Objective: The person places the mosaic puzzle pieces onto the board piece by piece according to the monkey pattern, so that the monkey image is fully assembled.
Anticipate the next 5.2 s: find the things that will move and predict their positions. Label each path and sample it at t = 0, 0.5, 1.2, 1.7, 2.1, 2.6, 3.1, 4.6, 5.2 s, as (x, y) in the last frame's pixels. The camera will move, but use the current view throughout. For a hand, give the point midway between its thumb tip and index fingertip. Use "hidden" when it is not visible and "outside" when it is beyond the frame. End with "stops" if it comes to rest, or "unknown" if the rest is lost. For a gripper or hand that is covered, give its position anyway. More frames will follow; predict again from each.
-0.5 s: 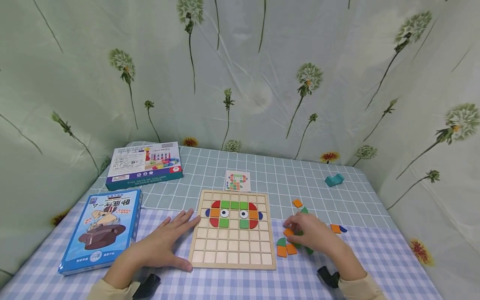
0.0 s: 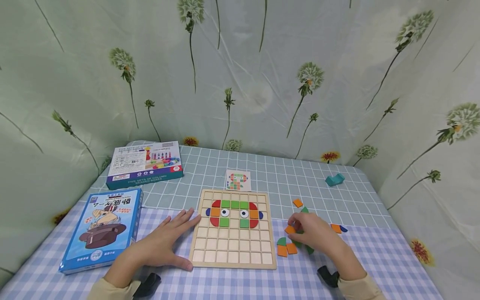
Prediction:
orange square tile: (290, 230) (277, 228) (240, 232) (234, 233) stops
right hand: (287, 234) (274, 232) (237, 235) (232, 236) (231, 237) (231, 238) (240, 230) (295, 203) (295, 205)

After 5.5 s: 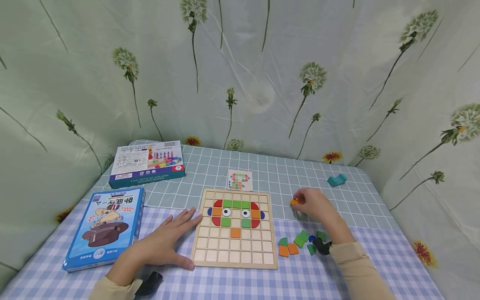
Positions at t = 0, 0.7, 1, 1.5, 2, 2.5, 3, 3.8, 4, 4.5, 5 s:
orange square tile: (295, 203) (260, 214) (246, 220) (231, 229) (226, 231) stops
right hand: (292, 206) (257, 217) (243, 224) (227, 233) (222, 236) (221, 236) (221, 235) (260, 230) (278, 228) (298, 235) (300, 240)

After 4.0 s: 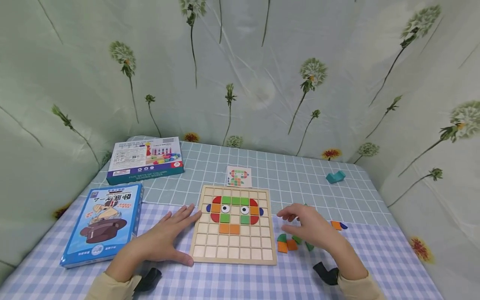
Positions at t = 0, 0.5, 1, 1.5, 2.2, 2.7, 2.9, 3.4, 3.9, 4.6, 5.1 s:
green square tile: (303, 231) (303, 231) (303, 232) (303, 228) (300, 227) (271, 228) (253, 233) (228, 239) (224, 241) stops
right hand: (277, 225) (297, 232) (299, 237) (299, 232) (297, 231) (269, 233) (251, 236) (225, 242) (221, 244) (222, 244) (242, 240)

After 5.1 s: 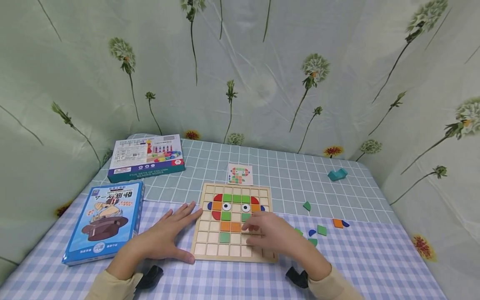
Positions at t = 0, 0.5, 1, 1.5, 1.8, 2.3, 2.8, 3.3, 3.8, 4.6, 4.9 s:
orange square tile: (294, 243) (294, 243) (294, 243) (293, 244) (293, 244) (294, 244) (289, 238) (264, 234) (243, 238) (236, 238) (235, 238)
right hand: (243, 238) (294, 228) (297, 247) (290, 251) (290, 251) (291, 252) (286, 243) (260, 239) (240, 242) (233, 242) (233, 243)

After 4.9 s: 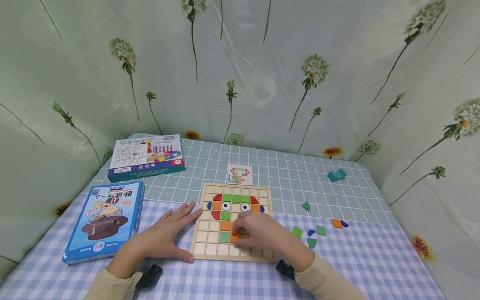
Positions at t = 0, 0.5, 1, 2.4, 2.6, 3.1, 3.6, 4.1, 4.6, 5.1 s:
orange square tile: (337, 223) (337, 223) hidden (337, 223) (337, 223) (337, 223) (327, 218) (289, 224) (255, 242) (238, 249)
right hand: (232, 242) (238, 238) (290, 219) (335, 225) (335, 225) (335, 225) (324, 221) (286, 227) (250, 248) (234, 256)

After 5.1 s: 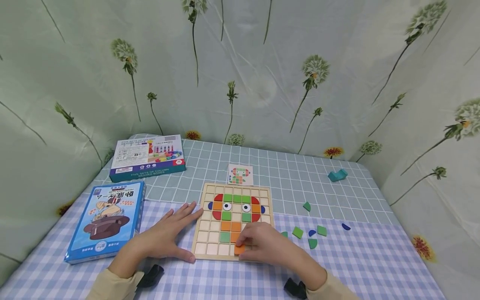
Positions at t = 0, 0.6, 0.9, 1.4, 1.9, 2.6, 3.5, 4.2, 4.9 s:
green square tile: (322, 230) (322, 230) (322, 230) (322, 230) (322, 230) (322, 230) (323, 230) (309, 227) (279, 229)
right hand: (235, 256) (231, 257) (230, 258) (231, 257) (246, 246) (314, 228) (320, 233) (306, 229) (275, 233)

